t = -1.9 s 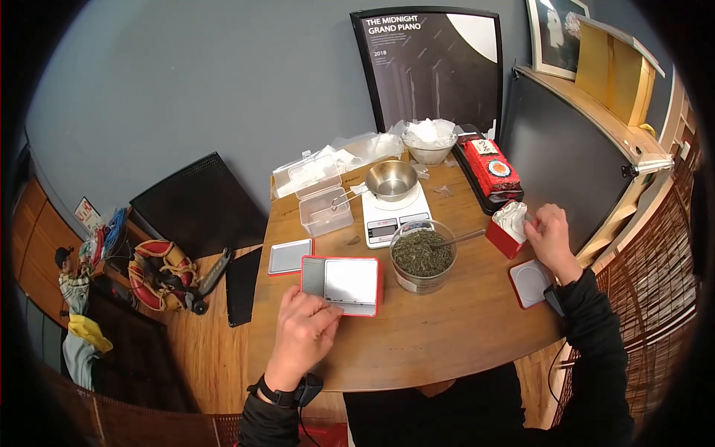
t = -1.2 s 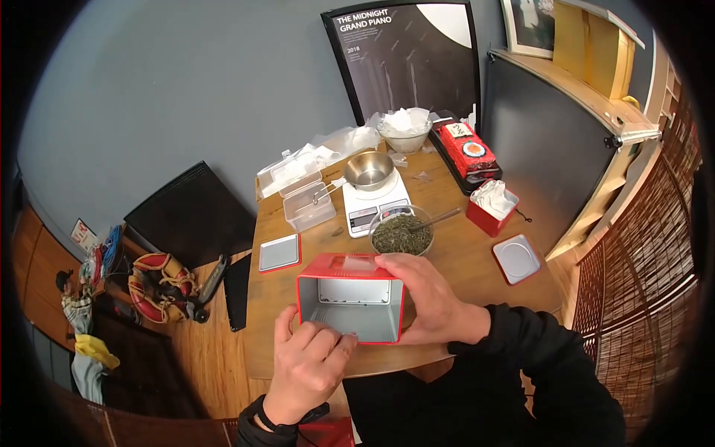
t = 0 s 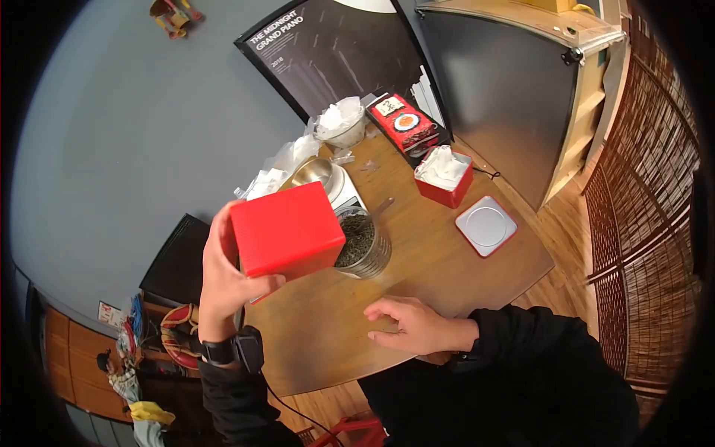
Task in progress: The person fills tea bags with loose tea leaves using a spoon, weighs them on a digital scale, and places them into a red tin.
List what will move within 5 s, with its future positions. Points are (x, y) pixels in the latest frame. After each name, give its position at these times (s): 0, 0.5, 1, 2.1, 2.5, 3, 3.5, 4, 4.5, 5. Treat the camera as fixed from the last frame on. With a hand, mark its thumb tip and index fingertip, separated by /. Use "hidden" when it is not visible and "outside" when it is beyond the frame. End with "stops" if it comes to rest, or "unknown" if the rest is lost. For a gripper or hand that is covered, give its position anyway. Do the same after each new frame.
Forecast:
large red tin: (287, 232) (319, 209) (231, 261) (280, 316) (278, 299) stops
large red tin lid: (260, 282) (260, 282) (260, 282) (260, 282) (260, 282) (261, 279) (261, 281) (260, 297) (260, 303) (254, 311)
left hand: (280, 276)/(244, 203) (304, 250)/(285, 175) (229, 302)/(208, 258) (301, 347)/(274, 298) (294, 331)/(275, 293) (271, 298)/(244, 270) (270, 297)/(249, 275) (268, 307)/(251, 292) (271, 311)/(252, 296) (263, 318)/(246, 308)
right hand: (372, 337)/(367, 313) (376, 336)/(373, 314) (366, 332)/(362, 300) (316, 338)/(310, 278) (321, 329)/(317, 280) (320, 321)/(320, 281) (322, 321)/(319, 282) (320, 320)/(320, 284) (324, 320)/(322, 286) (327, 320)/(324, 289)

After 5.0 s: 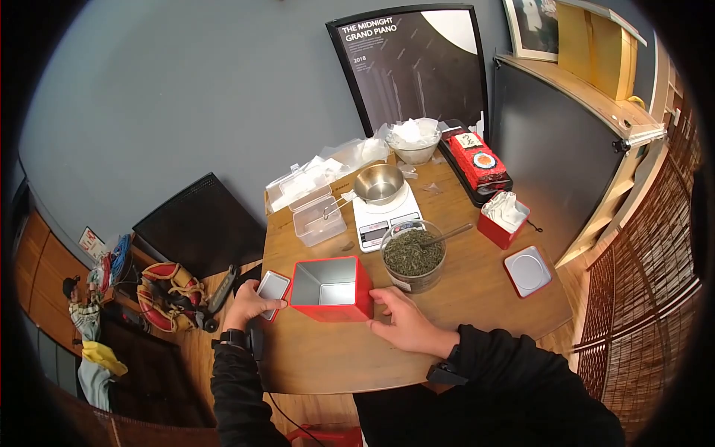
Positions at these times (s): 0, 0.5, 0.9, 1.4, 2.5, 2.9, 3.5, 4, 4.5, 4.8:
large red tin: (331, 288) (331, 288) (331, 288) (331, 288) (331, 288) (331, 288) (331, 288) (331, 288) (331, 288) (346, 296)
large red tin lid: (271, 295) (254, 276) (312, 277) (320, 282) (330, 283) (336, 279) (335, 279) (335, 279) (338, 276) (340, 276)
left hand: (283, 305)/(262, 289) (252, 273)/(249, 278) (294, 292)/(301, 280) (316, 305)/(314, 276) (332, 320)/(326, 253) (341, 316)/(334, 250) (340, 318)/(329, 250) (341, 318)/(331, 257) (341, 315)/(330, 254) (350, 313)/(344, 249)
right hand: (370, 324)/(373, 292) (376, 319)/(376, 301) (420, 299)/(415, 299) (404, 313)/(401, 306) (427, 321)/(422, 311) (425, 318)/(427, 315) (431, 291)/(434, 288) (433, 246)/(432, 242) (439, 313)/(439, 306) (438, 313)/(439, 309)

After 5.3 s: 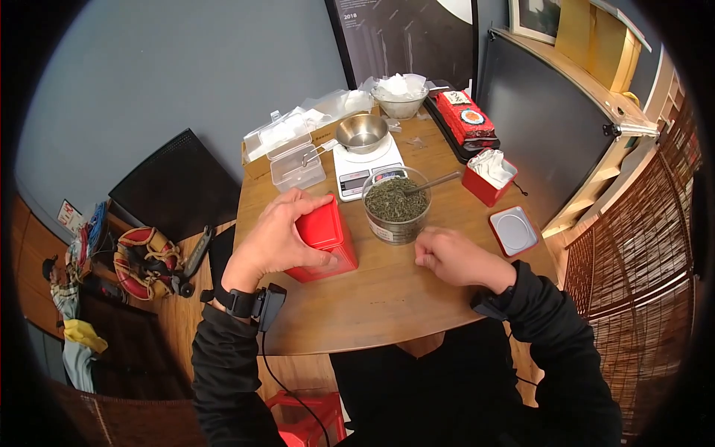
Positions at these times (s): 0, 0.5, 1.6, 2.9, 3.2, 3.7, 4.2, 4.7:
large red tin: (323, 242) (326, 247) (317, 244) (284, 229) stops
large red tin lid: (317, 225) (320, 229) (309, 227) (274, 215) stops
clear tub of tea leaves: (397, 205) (397, 205) (417, 211) hidden (474, 210) (473, 216) (481, 200) (475, 166)
metal spoon: (435, 182) (435, 182) (457, 193) hidden (522, 199) (522, 205) (530, 193) (528, 161)
white digital scale: (368, 164) (368, 164) (368, 164) (373, 162) (373, 161) (373, 157) (383, 183) (405, 228)
steel cup with wire handle: (362, 134) (362, 134) (362, 134) (362, 132) (362, 132) (362, 132) (373, 152) (397, 188)
left hand: (329, 261)/(330, 200) (331, 266)/(332, 206) (322, 259)/(321, 202) (399, 204)/(365, 172) (403, 199)/(366, 171) (410, 176)/(346, 163) (419, 204)/(355, 186) (448, 252)/(376, 230)
right hand: (422, 260)/(425, 258) (405, 194)/(407, 190) (434, 239)/(444, 229) unknown

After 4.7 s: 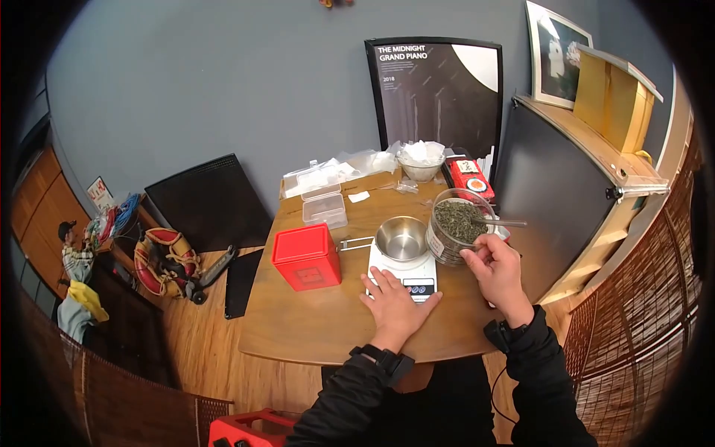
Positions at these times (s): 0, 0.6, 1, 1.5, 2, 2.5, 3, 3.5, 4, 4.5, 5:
large red tin: (306, 258) (314, 258) (301, 253) (366, 191) (385, 191) stops
large red tin lid: (301, 244) (308, 243) (292, 238) (367, 175) (387, 175) (381, 178) stops
clear tub of tea leaves: (459, 226) (457, 210) (450, 205) (457, 203) (462, 203) (467, 217) (461, 254) (443, 255) (434, 242) stops
metal spoon: (500, 222) (495, 202) (486, 198) (493, 199) (498, 200) (506, 211) (497, 249) (478, 250) (469, 234) stops
steel cup with wire handle: (402, 239) (404, 240) (404, 240) (404, 240) (404, 240) (404, 240) (408, 241) (389, 241) (374, 241) stops
left hand: (437, 296)/(380, 271) (311, 271)/(302, 221) (292, 264)/(291, 218) (360, 195)/(357, 159) (384, 193)/(379, 163) (402, 208)/(404, 173) (406, 258)/(416, 207) (389, 263)/(403, 212) (358, 271)/(351, 248) (353, 294)/(335, 289) (349, 294)/(338, 291)
right hand: (466, 254)/(477, 248) (465, 230)/(476, 225) (456, 224)/(467, 217) (462, 221)/(472, 214) (465, 222)/(475, 215) (472, 237)/(483, 229) (465, 279)/(475, 272) (453, 282)/(462, 274) (445, 264)/(454, 257) (483, 249)/(502, 220) (482, 251)/(504, 226)

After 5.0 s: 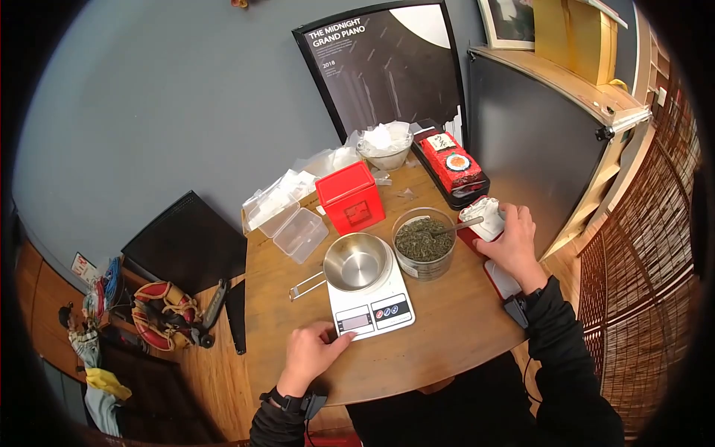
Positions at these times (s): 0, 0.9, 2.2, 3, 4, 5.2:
clear plastic hinged box: (297, 231) (282, 254) (263, 269) stops
left hand: (345, 332)/(332, 329) (277, 281)/(270, 283) (332, 330)/(321, 325) (338, 331)/(332, 340) (349, 329)/(338, 342) (338, 335)/(331, 350)
right hand: (482, 242)/(502, 206) (483, 245)/(507, 205) (465, 324)/(471, 318) (443, 337)/(450, 335) (445, 342)/(454, 340) (446, 336)/(456, 337)

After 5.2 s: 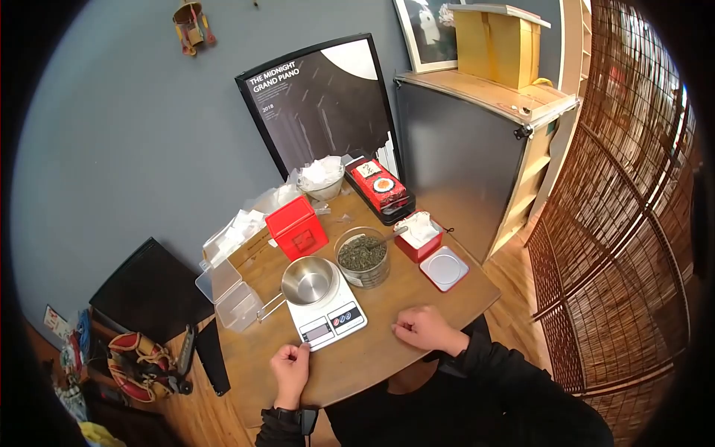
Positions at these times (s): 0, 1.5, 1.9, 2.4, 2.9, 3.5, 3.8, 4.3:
empty white tea bag: hidden (419, 227) (419, 227) (397, 203) (298, 273) stops
left hand: (304, 345)/(301, 359) (260, 252)/(258, 258) (252, 254)/(251, 258) (257, 255)/(254, 258) (305, 275)/(298, 254) (287, 267)/(286, 260) stops
right hand: (396, 328)/(405, 328) (428, 230)/(427, 223) (425, 219)/(425, 217) (408, 201)/(408, 196) (314, 265)/(312, 259) (332, 277)/(332, 271) (353, 283)/(366, 286) (353, 271)/(370, 274)

